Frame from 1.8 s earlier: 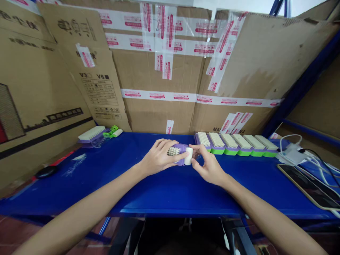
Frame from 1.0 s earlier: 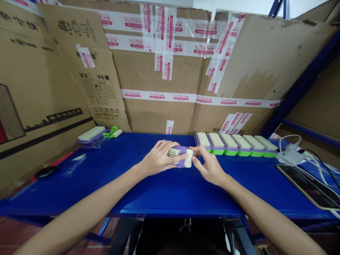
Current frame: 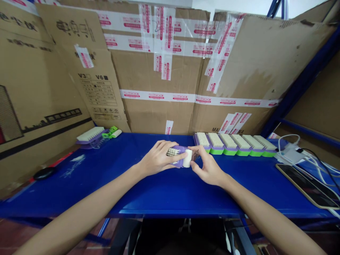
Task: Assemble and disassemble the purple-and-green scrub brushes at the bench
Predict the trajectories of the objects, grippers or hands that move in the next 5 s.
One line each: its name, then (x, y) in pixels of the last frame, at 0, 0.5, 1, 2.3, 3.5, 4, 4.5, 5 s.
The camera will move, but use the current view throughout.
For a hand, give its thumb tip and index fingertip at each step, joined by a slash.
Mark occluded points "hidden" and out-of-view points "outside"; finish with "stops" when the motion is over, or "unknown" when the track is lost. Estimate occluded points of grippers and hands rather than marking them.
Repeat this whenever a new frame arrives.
left hand: (177, 164)/(186, 155) (178, 164)/(187, 156) (178, 165)/(187, 155) (178, 163)/(181, 145) (177, 165)/(179, 147) (176, 165)/(180, 149) (178, 163)/(182, 149) (174, 158)/(181, 147)
right hand: (191, 162)/(189, 152) (191, 159)/(189, 152) (193, 156)/(189, 152) (188, 160)/(187, 150) (191, 155)/(188, 146) (188, 160)/(187, 150) (188, 160)/(186, 149) (185, 162)/(187, 157)

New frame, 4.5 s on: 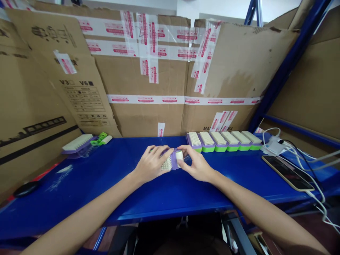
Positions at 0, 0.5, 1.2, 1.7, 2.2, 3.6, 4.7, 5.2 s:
purple-and-green scrub brush: (169, 161) (168, 158) (169, 161) (167, 164) (167, 164) (166, 162) (166, 161) (162, 162)
left hand: (171, 164)/(174, 150) (167, 159)/(173, 148) (171, 168)/(175, 153) (173, 171)/(174, 167) (174, 170)/(174, 167) (173, 170)/(171, 153) (173, 169)/(175, 153) (175, 172)/(176, 159)
right hand: (180, 160)/(178, 150) (177, 162)/(179, 157) (179, 160)/(176, 152) (177, 164)/(171, 157) (178, 163)/(172, 155) stops

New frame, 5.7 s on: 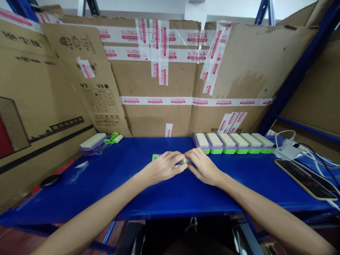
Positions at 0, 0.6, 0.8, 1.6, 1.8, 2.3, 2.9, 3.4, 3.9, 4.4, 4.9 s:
purple-and-green scrub brush: (169, 161) (166, 159) (166, 159) (169, 158) (170, 158) (172, 158) (173, 160) (177, 162) (176, 160) (173, 153) (168, 150)
white sponge roller with green ends: (185, 160) (186, 162) (185, 163) (183, 165) (184, 165) (184, 167) (185, 168) (189, 160) (190, 157) (201, 144) (198, 146)
left hand: (180, 167)/(184, 166) (182, 166)/(182, 167) (182, 166)/(182, 168) (183, 171)/(183, 172) (182, 171)/(183, 173) (183, 173)/(180, 176) (183, 174)/(179, 175) (186, 174)/(180, 152) (183, 172)/(181, 150) (177, 158)/(173, 142) (169, 144)/(163, 138)
right hand: (186, 163)/(182, 159) (187, 164)/(180, 159) (185, 166)/(180, 159) (184, 168)/(181, 162) (184, 169)/(180, 162) (184, 171)/(179, 164) (185, 172)/(180, 163) (186, 166)/(186, 157) (186, 161)/(187, 156) (200, 145)/(203, 139) (198, 147)/(204, 142)

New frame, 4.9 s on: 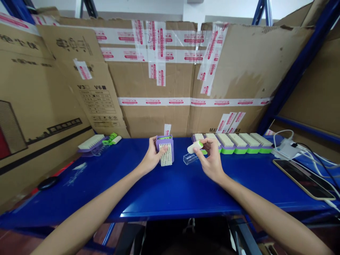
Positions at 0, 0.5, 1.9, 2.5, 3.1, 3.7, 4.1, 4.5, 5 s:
white sponge roller with green ends: (195, 147) (193, 148) (190, 154) (189, 155) (189, 156) (187, 158) (187, 158) (188, 156) (190, 154)
left hand: (166, 145)/(160, 139) (171, 153)/(159, 135) (168, 155)/(165, 143) (168, 156)/(167, 140) (167, 157)/(164, 147) (167, 157)/(161, 149) (167, 155)/(160, 150) (168, 155)/(163, 148) (169, 156)/(163, 140)
right hand: (195, 148)/(201, 143) (193, 149)/(202, 148) (188, 155)/(190, 152) (187, 158)/(188, 154) (187, 159)/(187, 156) (186, 160)/(187, 157) (185, 160)/(186, 158) (186, 159)/(187, 156) (188, 157)/(187, 151)

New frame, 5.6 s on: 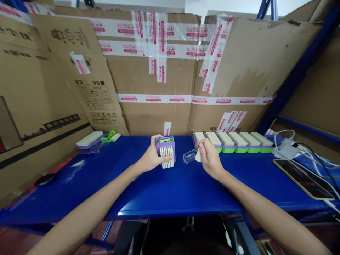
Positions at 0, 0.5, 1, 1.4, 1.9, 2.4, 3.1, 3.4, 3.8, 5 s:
white sponge roller with green ends: (199, 154) (198, 161) (190, 160) (193, 161) (192, 161) (191, 161) (191, 160) (190, 160) (191, 161) (188, 165)
right hand: (200, 144)/(197, 148) (196, 149)/(199, 155) (187, 161)/(191, 157) (190, 164)/(191, 161) (190, 164)/(187, 155) (189, 163)/(190, 161) (190, 159)/(193, 161) (190, 159)/(192, 160) (188, 163)/(190, 161) (188, 164)/(190, 167)

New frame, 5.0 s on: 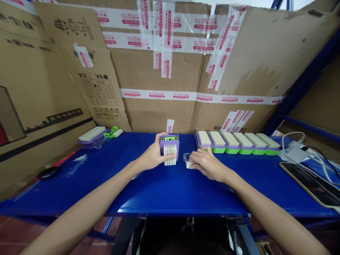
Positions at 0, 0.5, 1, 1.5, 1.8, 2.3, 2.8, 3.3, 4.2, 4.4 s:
purple-and-green scrub brush: (169, 149) (169, 149) (170, 149) (170, 150) (170, 149) (169, 149) (169, 149) (172, 147) (175, 146) (178, 147)
white sponge roller with green ends: (191, 164) (191, 160) (191, 160) (189, 158) stops
clear plastic cover: (188, 157) (188, 153) (189, 153) (188, 151) (188, 149) (189, 149) (189, 149) (189, 150) hidden hidden
right hand: (190, 163)/(192, 167) (191, 156)/(191, 160) (189, 161)/(191, 160) (191, 154)/(192, 158) (190, 155)/(189, 154) (190, 159)/(188, 152) (194, 152)/(190, 151) (193, 155)/(188, 150) (190, 159)/(183, 143) (192, 156)/(187, 143)

